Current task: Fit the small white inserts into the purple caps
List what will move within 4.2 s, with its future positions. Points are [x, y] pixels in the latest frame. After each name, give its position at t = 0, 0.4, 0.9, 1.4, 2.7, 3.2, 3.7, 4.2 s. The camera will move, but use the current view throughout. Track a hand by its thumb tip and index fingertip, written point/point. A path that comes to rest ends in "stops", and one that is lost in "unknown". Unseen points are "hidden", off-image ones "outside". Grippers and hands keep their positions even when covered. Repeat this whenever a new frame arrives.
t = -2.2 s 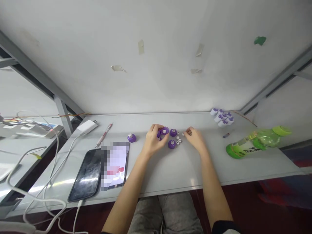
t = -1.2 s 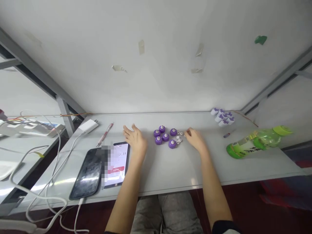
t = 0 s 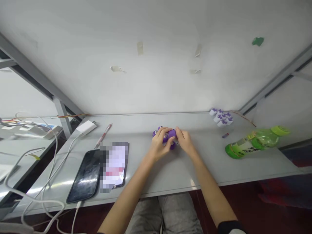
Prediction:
purple cap: [171, 135] [165, 132] [160, 128] [163, 130] [164, 146] [164, 144] stops
purple cap: [171, 145] [171, 145] [171, 145] [171, 145] [171, 145] [171, 142] [171, 138] [171, 138]
small white insert: hidden [171, 130] [180, 127] [183, 136] hidden hidden hidden hidden
left hand: [172, 137]/[173, 131] [166, 132]/[166, 130] [161, 129]/[162, 124] [166, 133]/[162, 130] [169, 153]/[163, 135] [165, 151]/[158, 126] [165, 149]/[162, 128] [165, 149]/[162, 128]
right hand: [176, 128]/[178, 139] [172, 135]/[173, 128] [179, 127]/[180, 126] [186, 133]/[185, 135] [171, 137]/[171, 127] [170, 147]/[168, 129] [171, 143]/[168, 130] [170, 143]/[169, 130]

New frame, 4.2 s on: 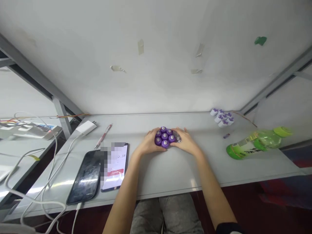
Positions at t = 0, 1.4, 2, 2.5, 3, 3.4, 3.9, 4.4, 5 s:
purple cap: [159, 134] [159, 135] [166, 136] [166, 135] [167, 136] [167, 134] [167, 135] [168, 137] [142, 130]
purple cap: [158, 141] hidden hidden hidden hidden hidden hidden hidden [157, 134]
small white insert: hidden [174, 131] [172, 135] [172, 133] [172, 134] [171, 134] [171, 134] [172, 135] [142, 126]
left hand: [165, 149]/[163, 128] [162, 138]/[159, 133] [169, 140]/[168, 132] [169, 136]/[168, 135] [170, 139]/[169, 133] [167, 134]/[166, 131] [165, 132]/[166, 132] [170, 139]/[171, 132] [146, 130]/[141, 127]
right hand: [170, 144]/[169, 130] [175, 132]/[173, 129] [173, 132]/[174, 140] [174, 131]/[174, 140] [173, 134]/[172, 140] [172, 135]/[169, 134] [171, 136]/[168, 136] [173, 135]/[169, 138] [187, 133]/[186, 133]

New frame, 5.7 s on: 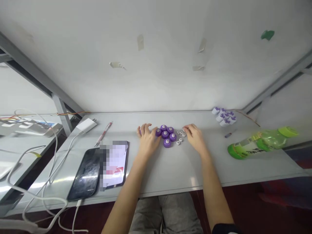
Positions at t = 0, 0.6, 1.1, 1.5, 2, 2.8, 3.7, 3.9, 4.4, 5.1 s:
purple cap: [158, 132] [164, 132] [168, 135] [165, 132] [169, 135] [169, 134] [155, 131] [156, 135] hidden hidden
small white insert: [184, 129] [176, 131] [175, 134] [171, 131] [174, 134] hidden [158, 128] hidden hidden hidden
left hand: [159, 135]/[158, 130] [167, 135]/[168, 126] [171, 137]/[169, 131] [167, 133]/[167, 129] [168, 133]/[170, 131] [171, 136]/[170, 131] [160, 132]/[156, 128] [158, 135]/[156, 134] [162, 138]/[164, 132] [168, 135]/[167, 128]
right hand: [185, 129]/[183, 131] [175, 132]/[174, 130] [187, 125]/[179, 137] [174, 133]/[173, 133] [175, 135]/[171, 136] [175, 134]/[170, 135] [187, 133]/[186, 131] [183, 136]/[185, 137] [181, 132]/[181, 133] [176, 132]/[178, 131]

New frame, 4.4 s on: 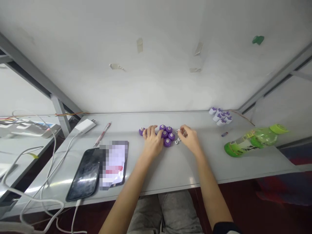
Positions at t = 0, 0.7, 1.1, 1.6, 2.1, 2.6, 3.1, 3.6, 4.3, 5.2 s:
small white insert: [179, 131] [176, 132] [173, 132] [173, 133] [172, 134] hidden hidden hidden hidden hidden
small white insert: hidden hidden hidden hidden hidden hidden hidden hidden [179, 131] [172, 134]
left hand: [161, 138]/[163, 131] [167, 135]/[166, 127] [171, 138]/[168, 130] [170, 135]/[170, 131] [168, 134]/[167, 133] [169, 136]/[169, 130] [171, 139]/[171, 133] [163, 139]/[164, 135] [173, 143]/[170, 135] [166, 139]/[171, 134]
right hand: [179, 131]/[180, 133] [175, 132]/[177, 130] [174, 133]/[173, 131] [175, 133]/[174, 132] [172, 134]/[172, 136] [173, 134]/[172, 140] [175, 131]/[174, 136] [180, 140]/[179, 137] [179, 132]/[180, 132] [173, 136]/[169, 133]

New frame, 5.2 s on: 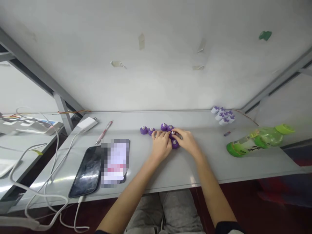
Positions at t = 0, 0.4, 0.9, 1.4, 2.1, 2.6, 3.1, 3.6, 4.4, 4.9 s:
small white insert: hidden hidden hidden hidden hidden hidden hidden [178, 131] [181, 132] [177, 141]
left hand: [167, 138]/[172, 133] [172, 138]/[172, 129] [171, 133]/[172, 127] [171, 132]/[173, 130] [169, 130]/[171, 137] [172, 132]/[172, 134] [173, 140]/[174, 136] [169, 136]/[171, 129] [168, 142]/[172, 134] [177, 146]/[173, 144]
right hand: [174, 135]/[170, 131] [175, 131]/[175, 129] [180, 129]/[178, 135] [181, 128]/[181, 140] [176, 132]/[174, 132] [177, 131]/[174, 134] [177, 132]/[178, 139] [191, 124]/[189, 126] [181, 132]/[183, 133] [176, 144]/[177, 142]

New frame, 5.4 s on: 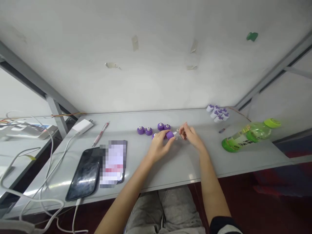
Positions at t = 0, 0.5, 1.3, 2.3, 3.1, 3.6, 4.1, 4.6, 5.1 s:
purple cap: [170, 135] [166, 133] [155, 128] [165, 133] [166, 134] [168, 135] [162, 136] stops
small white insert: [175, 134] hidden hidden [171, 131] [172, 133] [169, 134] [167, 135] [164, 133] [164, 133]
left hand: [174, 138]/[172, 132] [170, 133]/[168, 133] [159, 127]/[158, 127] [169, 134]/[168, 132] [169, 133]/[169, 133] [172, 137]/[169, 132] [163, 126]/[163, 133] [163, 129]/[163, 140] [161, 129]/[161, 138]
right hand: [182, 123]/[181, 135] [171, 147]/[169, 142] [155, 157]/[152, 155] [171, 135]/[169, 130] [175, 128]/[175, 141] [171, 132]/[171, 136] [169, 136]/[165, 138] [167, 137]/[163, 138] [166, 137]/[164, 138]

